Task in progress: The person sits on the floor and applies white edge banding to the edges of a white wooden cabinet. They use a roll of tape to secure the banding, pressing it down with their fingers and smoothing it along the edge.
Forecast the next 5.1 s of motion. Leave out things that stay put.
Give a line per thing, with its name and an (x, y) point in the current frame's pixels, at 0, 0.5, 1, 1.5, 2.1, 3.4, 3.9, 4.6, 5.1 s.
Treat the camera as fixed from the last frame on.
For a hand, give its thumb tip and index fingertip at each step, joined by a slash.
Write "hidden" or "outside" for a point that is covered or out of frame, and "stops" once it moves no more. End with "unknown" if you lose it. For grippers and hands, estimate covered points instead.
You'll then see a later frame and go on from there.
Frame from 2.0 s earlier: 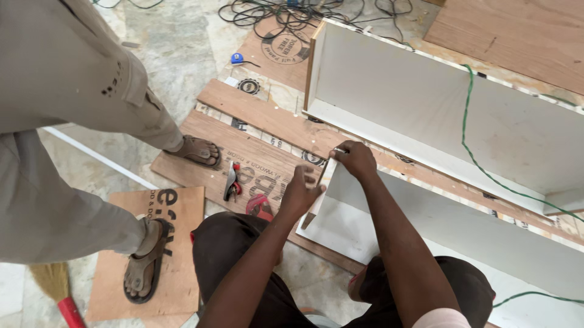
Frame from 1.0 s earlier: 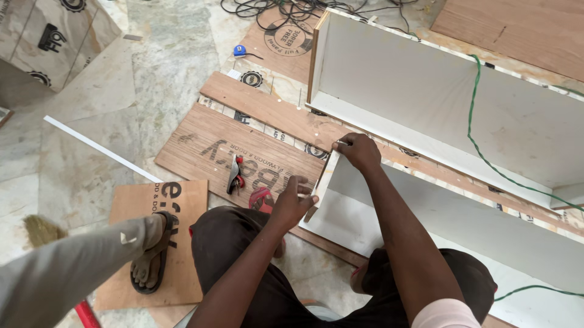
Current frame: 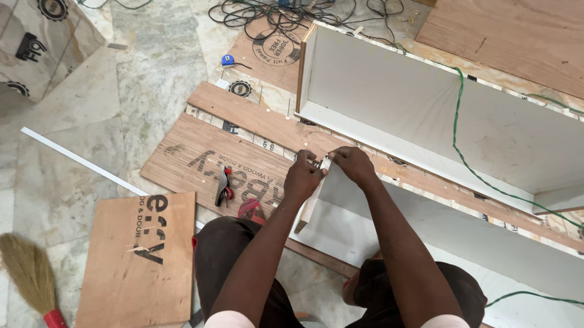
left hand: (325, 171)/(312, 157) (326, 172)/(311, 157) (327, 169)/(312, 158) (325, 163)/(317, 162) (324, 163)/(318, 163) (319, 163)/(316, 164) (317, 177)/(311, 167) (305, 212)/(300, 198) (303, 215)/(298, 200)
right hand: (331, 155)/(332, 157) (327, 159)/(332, 160) (332, 155)/(336, 161) (331, 162)/(328, 157) (329, 166)/(328, 156) (333, 180)/(325, 164) (335, 196)/(323, 172) (325, 216)/(314, 193) (326, 225)/(310, 205)

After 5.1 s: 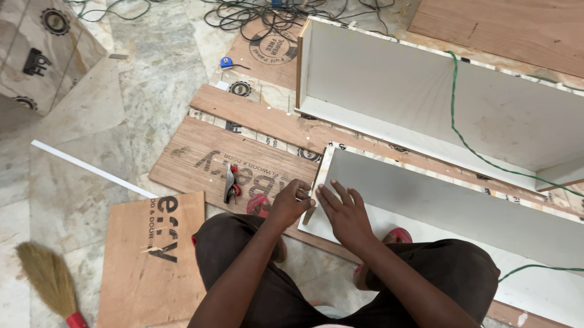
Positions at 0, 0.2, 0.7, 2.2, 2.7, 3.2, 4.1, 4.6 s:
left hand: (313, 202)/(307, 189) (313, 203)/(307, 190) (312, 202)/(305, 187) (319, 193)/(311, 190) (316, 198)/(310, 185) (318, 187)/(313, 176) (333, 144)/(329, 143) (342, 144)/(331, 146)
right hand: (335, 210)/(318, 191) (342, 184)/(326, 166) (337, 187)/(323, 164) (327, 193)/(325, 200) (319, 197)/(320, 201) (323, 186)/(323, 184) (319, 176)/(329, 162) (319, 176)/(328, 163)

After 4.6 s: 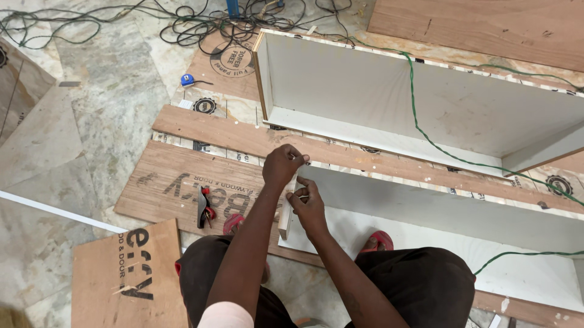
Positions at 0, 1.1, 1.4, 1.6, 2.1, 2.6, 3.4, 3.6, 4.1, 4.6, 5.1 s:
short white edge banding strip: (289, 198) (290, 199) (291, 195) (291, 192) (292, 193) (291, 193) (291, 192) (295, 190) (292, 192) (296, 187) (288, 192)
left hand: (308, 158)/(298, 160) (298, 165)/(287, 161) (294, 184)/(283, 173) (289, 201)/(279, 189) (279, 201)/(277, 203) (284, 185)/(283, 182) (277, 181)/(282, 189) (280, 182)/(277, 192) (296, 200)/(285, 189) (294, 195)/(287, 187) (312, 157)/(291, 153)
right hand: (288, 194)/(297, 179) (296, 190)/(301, 171) (297, 197)/(299, 181) (296, 208)/(297, 192) (292, 181)/(303, 183) (289, 190)/(297, 194) (288, 207)/(296, 212) (286, 244)/(296, 233) (312, 186)/(295, 163) (326, 175)/(321, 149) (337, 182)/(333, 157)

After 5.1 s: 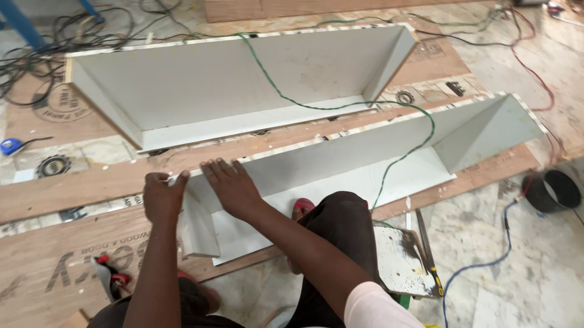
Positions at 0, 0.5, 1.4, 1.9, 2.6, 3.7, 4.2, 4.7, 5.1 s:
small piece of masking tape: hidden hidden hidden (170, 262) (198, 250) (168, 259) (169, 253) (169, 247) (169, 247)
left hand: (188, 173)/(165, 179) (174, 176)/(169, 177) (191, 225)/(178, 220) (161, 237)/(163, 238) (196, 249)/(178, 243) (150, 236)/(157, 238) (170, 184)/(165, 176) (179, 173)/(174, 174) (154, 179)/(155, 185)
right hand: (222, 186)/(206, 164) (224, 185)/(211, 165) (173, 195)/(191, 201) (183, 251)/(198, 241) (202, 253)/(196, 240) (206, 229)/(198, 216) (202, 214)/(179, 200) (201, 218)/(178, 203) (201, 212)/(179, 200)

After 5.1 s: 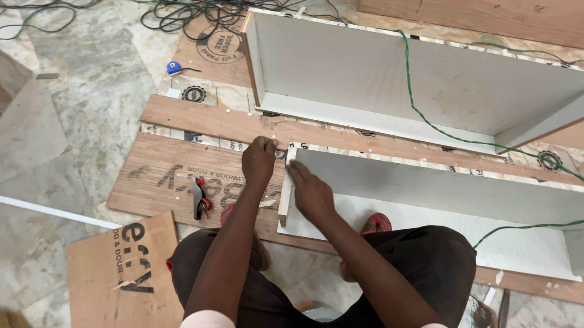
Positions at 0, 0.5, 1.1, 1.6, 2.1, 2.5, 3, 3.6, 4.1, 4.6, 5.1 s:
short white edge banding strip: (287, 183) (285, 185) (286, 179) (286, 177) (283, 179) (287, 177) (289, 177) (287, 176) (289, 179) (289, 187) (297, 156)
left hand: (276, 141)/(274, 146) (289, 173)/(278, 168) (285, 195)/(273, 183) (281, 182)/(271, 168) (284, 178)/(274, 162) (285, 201)/(278, 173) (289, 208)/(280, 178) (288, 208)/(278, 178) (288, 189)/(274, 164) (295, 161)/(278, 141) (295, 170)/(285, 145)
right hand: (303, 185)/(289, 167) (312, 175)/(290, 148) (309, 187)/(289, 162) (302, 183)/(295, 172) (298, 191)/(291, 180) (285, 184)/(293, 178) (286, 186)/(294, 178) (285, 189)/(293, 178) (289, 175)/(297, 178) (296, 151)/(296, 164) (302, 153)/(304, 159)

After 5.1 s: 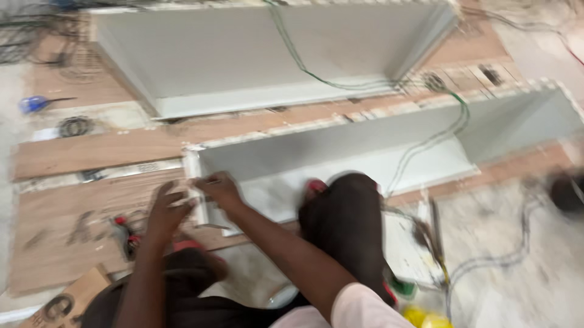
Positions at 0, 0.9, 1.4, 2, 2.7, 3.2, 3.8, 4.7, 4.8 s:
green power saw with white base plate: (409, 251) (409, 251) (409, 251) (409, 251) (409, 251) (409, 251) (409, 251) (449, 258) (474, 253)
short white edge banding strip: (194, 185) hidden hidden hidden (259, 208) (259, 208) hidden hidden hidden
left hand: (195, 201)/(177, 180) (333, 155)/(324, 144) (307, 162)/(312, 133) (352, 154)/(352, 117) (133, 269)/(143, 275) (68, 308)/(77, 311) (190, 237)/(170, 217) (378, 191)/(375, 183) (383, 190)/(381, 182)
right hand: (194, 182)/(205, 184) (279, 151)/(262, 155) (279, 143)/(295, 117) (356, 180)/(357, 137) (224, 181)/(237, 180) (236, 179)/(245, 186) (315, 292)/(327, 306) (472, 276)/(469, 277) (492, 274)/(487, 276)

